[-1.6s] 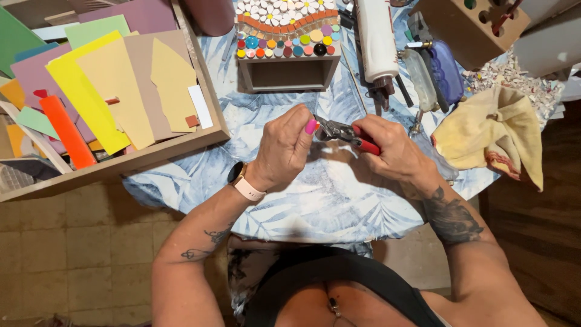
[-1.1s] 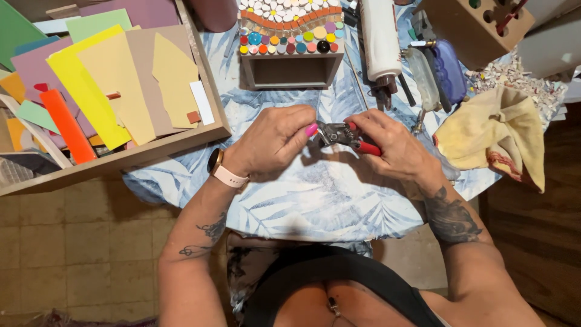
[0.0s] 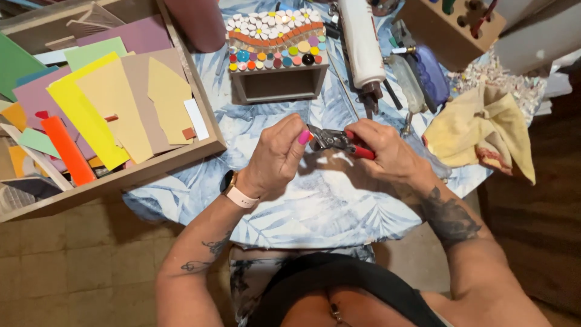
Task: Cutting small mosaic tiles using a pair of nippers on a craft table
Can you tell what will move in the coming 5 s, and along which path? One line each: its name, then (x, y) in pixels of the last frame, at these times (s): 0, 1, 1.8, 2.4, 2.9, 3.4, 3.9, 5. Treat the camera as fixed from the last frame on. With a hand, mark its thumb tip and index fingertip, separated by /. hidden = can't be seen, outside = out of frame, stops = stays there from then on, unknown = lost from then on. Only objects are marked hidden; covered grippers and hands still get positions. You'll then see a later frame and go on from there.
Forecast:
small orange mosaic tile: (310, 136) (310, 130) hidden hidden hidden hidden hidden (304, 149)
left hand: (305, 133)/(303, 143) (305, 129)/(304, 139) (300, 142)/(312, 136) (306, 129)/(306, 138) (304, 130)/(304, 139) (305, 131)/(304, 139) (301, 143)/(300, 148) (305, 144)/(301, 148)

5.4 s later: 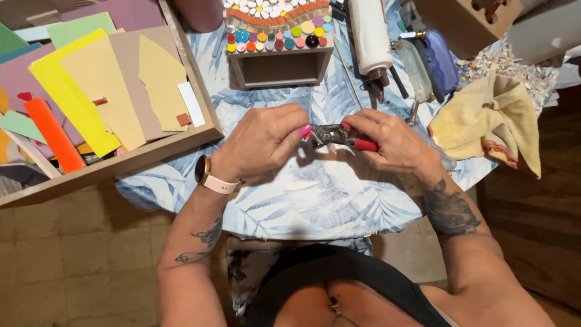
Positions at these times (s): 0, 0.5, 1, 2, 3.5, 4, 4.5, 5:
small orange mosaic tile: (309, 134) (313, 128) (317, 122) (314, 120) hidden hidden hidden (314, 121)
left hand: (308, 128)/(306, 135) (312, 118)/(309, 126) stops
right hand: (359, 148)/(343, 122) (358, 144)/(345, 117) (361, 145)/(347, 118) (360, 140)/(354, 129) (354, 144)/(342, 116) (360, 149)/(345, 120) (359, 143)/(352, 120) (360, 144)/(349, 114)

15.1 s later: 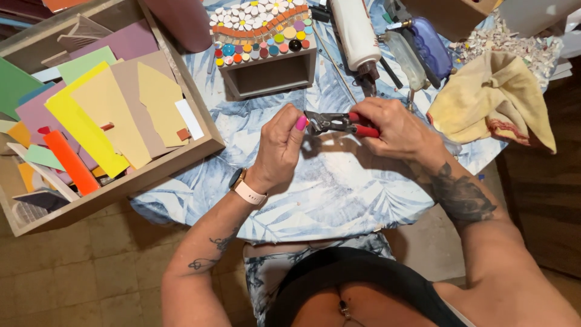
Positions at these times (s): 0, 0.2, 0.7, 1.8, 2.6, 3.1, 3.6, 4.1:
red-handled tile nippers: (342, 123) (342, 123) (342, 123) (341, 124) (342, 124) (333, 140) (342, 136) (346, 119)
left hand: (299, 119)/(304, 132) (302, 119)/(303, 132) (303, 118)/(303, 132) (302, 120)/(302, 133) (300, 122)/(302, 133) (288, 111)/(293, 124) (291, 109)/(296, 123) (298, 117)/(301, 126)
right hand: (358, 133)/(351, 119) (357, 135)/(344, 114) (362, 136)/(346, 113) (361, 138)/(345, 116) (358, 135)/(348, 118) (345, 155)/(337, 117) (362, 145)/(351, 120) (373, 125)/(350, 107)

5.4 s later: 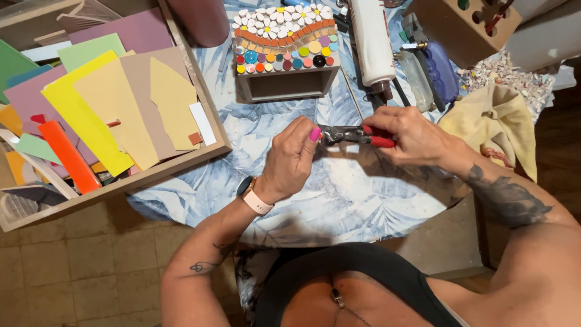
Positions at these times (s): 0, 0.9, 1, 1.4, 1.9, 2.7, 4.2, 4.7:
red-handled tile nippers: (356, 134) (355, 137) (355, 138) (355, 141) (343, 163) stops
small orange mosaic tile: hidden hidden hidden hidden (326, 133) hidden (313, 119) (351, 86)
left hand: (312, 129)/(317, 144) (314, 135)/(314, 146) (314, 135)/(315, 147) (316, 133)/(317, 145) (321, 129)/(328, 141) (270, 105)/(268, 101) (297, 145)/(294, 115) (316, 145)/(321, 123)
right hand: (378, 145)/(365, 128) (377, 150)/(358, 127) (377, 150)/(359, 129) (368, 158)/(363, 133) (342, 157)/(343, 128) (348, 114)/(342, 108) (322, 124)/(317, 115) (352, 95)/(353, 84)

